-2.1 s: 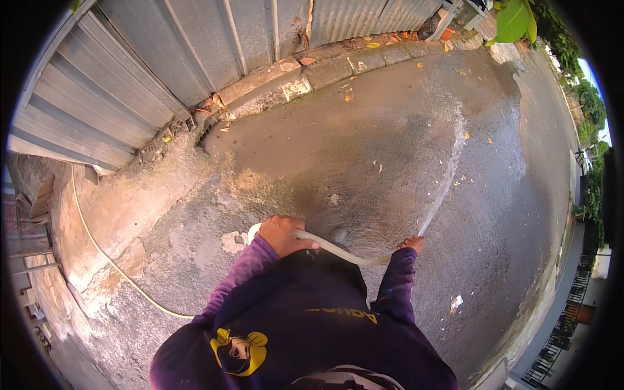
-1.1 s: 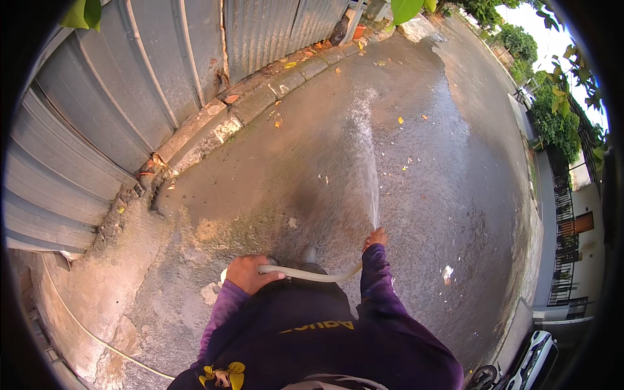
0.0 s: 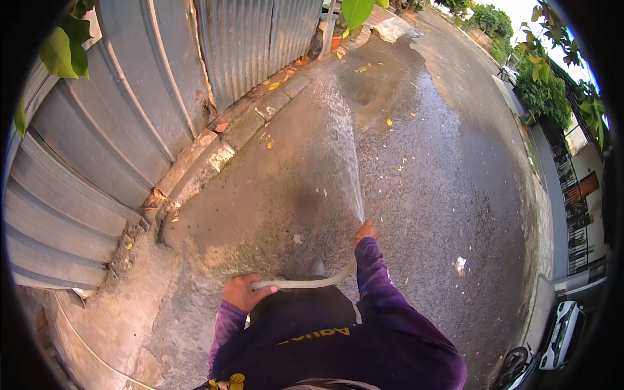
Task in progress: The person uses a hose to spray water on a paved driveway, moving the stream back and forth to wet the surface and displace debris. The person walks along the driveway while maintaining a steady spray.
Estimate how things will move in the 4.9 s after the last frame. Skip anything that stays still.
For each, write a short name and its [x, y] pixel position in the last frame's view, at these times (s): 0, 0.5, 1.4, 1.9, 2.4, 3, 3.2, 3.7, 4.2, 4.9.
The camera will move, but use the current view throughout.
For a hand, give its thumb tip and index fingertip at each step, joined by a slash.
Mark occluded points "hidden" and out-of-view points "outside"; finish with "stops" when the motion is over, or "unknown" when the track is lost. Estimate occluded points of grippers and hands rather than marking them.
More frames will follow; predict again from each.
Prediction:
white garden hose: [306, 285] [304, 283] [304, 281] [302, 287] [304, 286] [301, 284] [302, 286] [320, 299] [319, 299] [314, 294]
left hand: [275, 290]/[257, 288] [274, 288]/[256, 287] [275, 288]/[257, 285] [274, 288]/[256, 285] [276, 288]/[258, 284] [272, 288]/[254, 285] [274, 288]/[257, 284] [301, 295]/[285, 288] [298, 294]/[284, 287] [291, 291]/[272, 285]
right hand: [365, 221]/[358, 228] [363, 220]/[354, 227] [370, 225]/[361, 231] [363, 241]/[353, 245] [367, 237]/[359, 243] [363, 232]/[358, 237] [365, 236]/[363, 241] [379, 268]/[378, 268] [379, 261]/[376, 263] [377, 254]/[370, 257]

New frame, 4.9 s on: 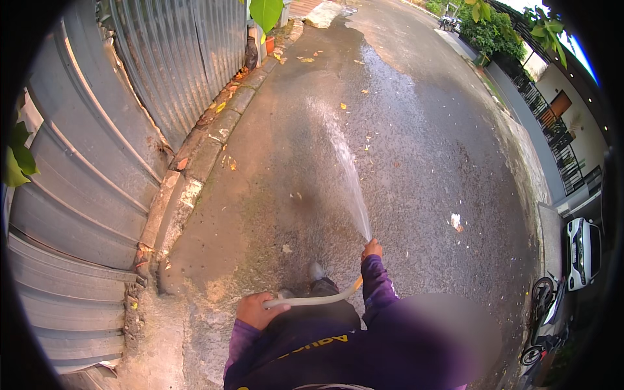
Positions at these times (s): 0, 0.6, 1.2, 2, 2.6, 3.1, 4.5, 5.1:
white garden hose: [317, 300] [316, 298] [312, 294] [308, 289] [310, 287] [319, 285] [349, 329] [364, 331]
left hand: [288, 308]/[270, 306] [288, 306]/[270, 305] [283, 305]/[266, 303] [279, 303]/[261, 302] [279, 302]/[262, 303] [287, 295]/[270, 298] [342, 321]/[324, 316] [376, 323]/[356, 321]
right hand: [371, 241]/[365, 246] [369, 233]/[364, 241] [362, 224]/[357, 231] [355, 217]/[350, 223] [360, 215]/[357, 221] [380, 219]/[372, 227] [392, 292]/[393, 300] [389, 291]/[390, 297]

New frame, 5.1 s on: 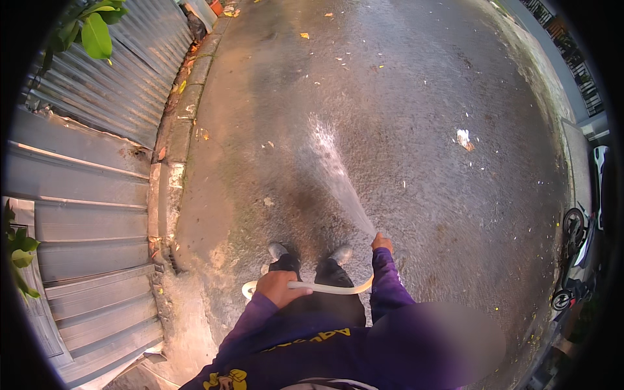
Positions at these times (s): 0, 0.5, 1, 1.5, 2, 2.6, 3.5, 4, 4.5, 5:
white garden hose: [331, 290] [318, 290] [295, 300] [287, 311] [283, 309] [302, 305] [364, 282] [402, 261] [443, 226] [467, 186]
left hand: [311, 292]/[292, 287] [297, 293]/[278, 292] [269, 312]/[254, 312] [253, 325]/[241, 323] [249, 327]/[239, 323] [269, 320]/[256, 314] [354, 286]/[341, 274] [398, 253]/[387, 243] [438, 204]/[424, 194] [465, 166]/[448, 164]
right hand: [375, 234]/[379, 240] [354, 244]/[356, 244] [338, 240]/[341, 238] [327, 247]/[331, 245] [330, 242]/[333, 242] [363, 256]/[365, 255] [413, 244]/[415, 244] [447, 228]/[446, 231] [480, 197]/[478, 201] [488, 157]/[488, 161]

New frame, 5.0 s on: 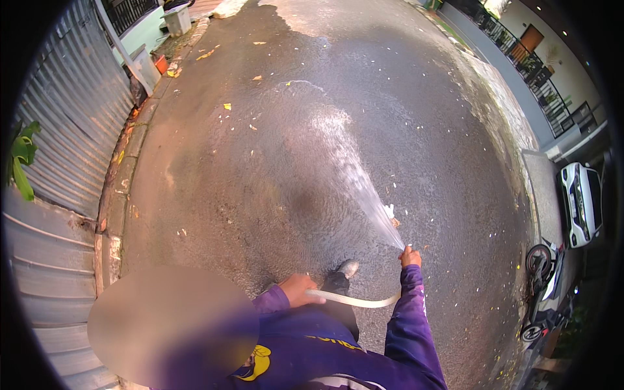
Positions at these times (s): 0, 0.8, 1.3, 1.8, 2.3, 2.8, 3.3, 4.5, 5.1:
white garden hose: [351, 301] [403, 228] [439, 209] [445, 188] [452, 184] [452, 179] [451, 178] [448, 183] [448, 185]
left hand: [324, 302]/[309, 294] [403, 227]/[386, 235] [438, 188]/[423, 192] [445, 176]/[433, 180] [460, 177]/[448, 181] [460, 176]/[448, 181] [459, 178]/[447, 183] stops
right hand: [402, 251]/[403, 255] [419, 177]/[417, 186] [457, 184]/[456, 192] [450, 154]/[451, 156] [452, 141]/[449, 148] [451, 135]/[448, 142] [452, 131]/[447, 138] [448, 136]/[443, 144] [452, 141]/[447, 148]

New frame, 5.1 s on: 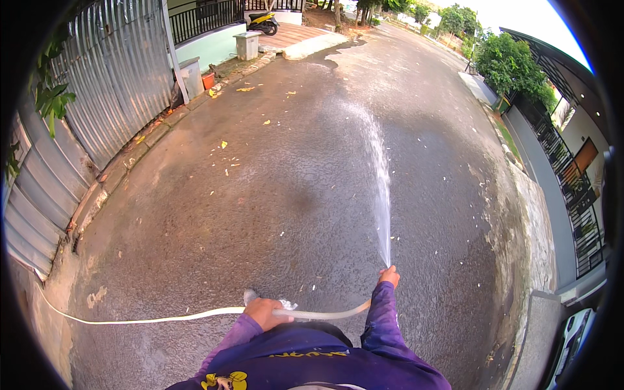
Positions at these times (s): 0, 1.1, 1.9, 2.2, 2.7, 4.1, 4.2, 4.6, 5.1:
right hand: [393, 267]/[383, 273] [399, 257]/[390, 262] [396, 269]/[385, 274] [396, 269]/[386, 272] [397, 262]/[386, 264] [396, 253]/[387, 255] [394, 257]/[385, 259] [396, 269]/[385, 271] [400, 275]/[389, 276]

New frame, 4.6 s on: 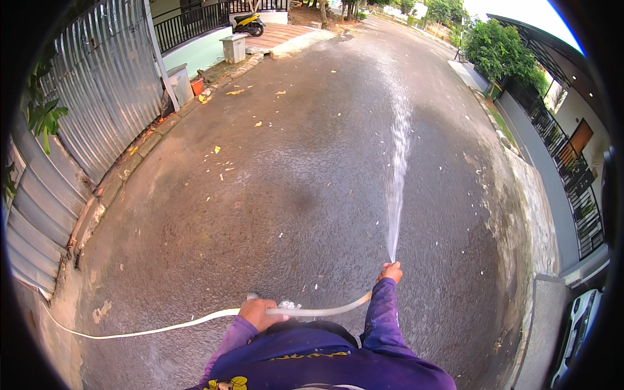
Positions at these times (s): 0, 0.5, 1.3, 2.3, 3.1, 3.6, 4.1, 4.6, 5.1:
white garden hose: [318, 312] [319, 315] [315, 322] [311, 326] [307, 324] [307, 325] [309, 326] [308, 330] [284, 338]
left hand: [287, 318]/[273, 313] [288, 320]/[274, 315] [283, 323]/[271, 316] [275, 330]/[264, 324] [268, 326]/[258, 320] [270, 325]/[260, 319] [271, 326]/[261, 319] [269, 329]/[258, 322] [245, 328]/[236, 321]
right hand: [394, 263]/[383, 266] [399, 269]/[388, 271] [401, 286]/[390, 287] [402, 293]/[391, 292] [397, 299]/[386, 297] [396, 307]/[386, 304] [397, 314]/[387, 310] [395, 326]/[386, 319] [375, 348]/[368, 343]

